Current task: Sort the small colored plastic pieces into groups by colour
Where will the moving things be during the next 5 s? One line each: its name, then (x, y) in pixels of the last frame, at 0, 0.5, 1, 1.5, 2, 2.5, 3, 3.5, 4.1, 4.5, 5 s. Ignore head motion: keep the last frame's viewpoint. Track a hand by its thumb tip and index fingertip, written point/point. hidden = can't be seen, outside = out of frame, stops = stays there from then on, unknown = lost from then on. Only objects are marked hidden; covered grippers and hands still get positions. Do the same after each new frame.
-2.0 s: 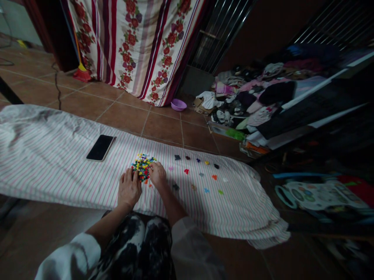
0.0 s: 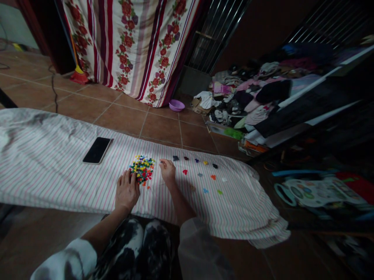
small dark gray plastic piece: (161, 161) (176, 158) (180, 158) (178, 158) (177, 158) hidden hidden hidden hidden hidden hidden
left hand: (136, 182)/(135, 174) (136, 182)/(135, 173) (137, 182)/(135, 174) (136, 182)/(135, 173) (136, 182)/(135, 173) (136, 182)/(135, 174) (136, 182)/(136, 174) (136, 182)/(135, 173) (131, 190)/(132, 178) (133, 194)/(135, 181) (125, 202)/(126, 188)
right hand: (162, 164)/(159, 160) (178, 160)/(175, 156) (182, 160)/(179, 156) unknown

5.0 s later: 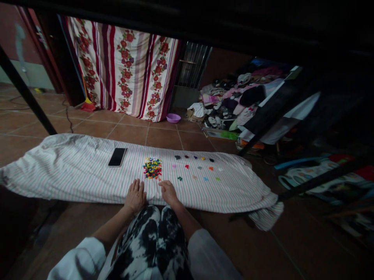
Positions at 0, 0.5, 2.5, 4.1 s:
small orange plastic piece: hidden hidden (161, 171) (211, 167)
left hand: (144, 192)/(143, 183) (153, 190)/(146, 178) (154, 193)/(146, 177) (151, 193)/(146, 179)
right hand: (164, 188)/(157, 185) (162, 178)/(158, 177) (162, 170)/(158, 170) (213, 166)/(212, 166)

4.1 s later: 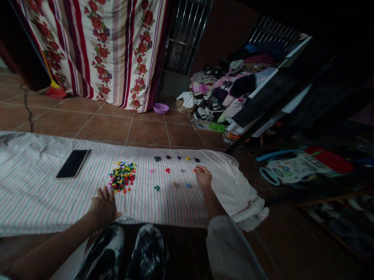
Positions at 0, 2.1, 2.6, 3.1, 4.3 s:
left hand: (117, 211)/(112, 190) (118, 211)/(111, 190) (120, 210)/(110, 189) (122, 210)/(112, 190) (125, 211)/(114, 188)

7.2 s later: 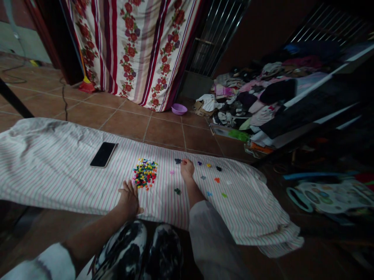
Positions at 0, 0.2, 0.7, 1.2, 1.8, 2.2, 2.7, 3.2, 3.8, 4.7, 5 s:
left hand: (144, 209)/(137, 185) (142, 209)/(136, 185) (145, 209)/(137, 186) (141, 208)/(137, 185) (142, 207)/(137, 185) (142, 200)/(135, 182) (149, 176)/(143, 163) (147, 169)/(147, 158) (143, 179)/(146, 169) (143, 185)/(143, 172) (144, 182)/(145, 170)
right hand: (183, 163)/(181, 161) (183, 162)/(180, 161) (182, 163)/(180, 161) (181, 163)/(180, 160) (153, 167)/(152, 162) (157, 177)/(154, 171) (158, 174)/(158, 167) (153, 164)/(151, 158) (144, 177)/(144, 167) (144, 183)/(144, 172) (144, 180)/(145, 170)

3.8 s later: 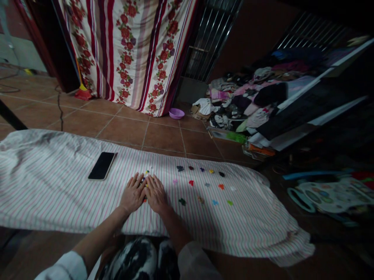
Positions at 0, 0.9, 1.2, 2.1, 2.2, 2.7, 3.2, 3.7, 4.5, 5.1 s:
left hand: (145, 190)/(147, 179) (145, 197)/(145, 182) (146, 193)/(146, 180) (147, 198)/(151, 185) (148, 203)/(152, 189) (148, 194)/(152, 182) (147, 200)/(149, 185) (148, 202)/(148, 187) (144, 199)/(147, 185) (139, 197)/(138, 182)
right hand: (146, 188)/(145, 177) (146, 195)/(146, 183) (146, 191)/(147, 180) (158, 187)/(156, 178) (158, 187)/(156, 178) (159, 186)/(155, 179) (156, 189)/(151, 181) (157, 189)/(152, 181) (158, 187)/(152, 182) (152, 181)/(149, 180)

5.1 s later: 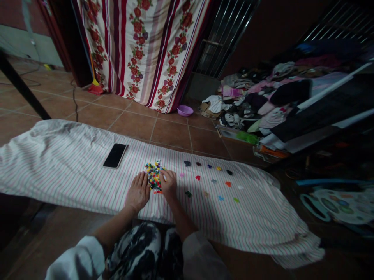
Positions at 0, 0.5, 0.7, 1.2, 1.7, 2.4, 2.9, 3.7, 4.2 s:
small light gray plastic piece: hidden hidden hidden hidden hidden (155, 165) (176, 166) (214, 179) (216, 180)
right hand: (161, 174)/(158, 172) (153, 170)/(151, 168) (152, 169)/(150, 169) (152, 169)/(150, 171) (153, 171)/(151, 170) (156, 167)/(155, 166) (177, 168)/(174, 166) (216, 182)/(212, 178) (220, 182)/(216, 178)

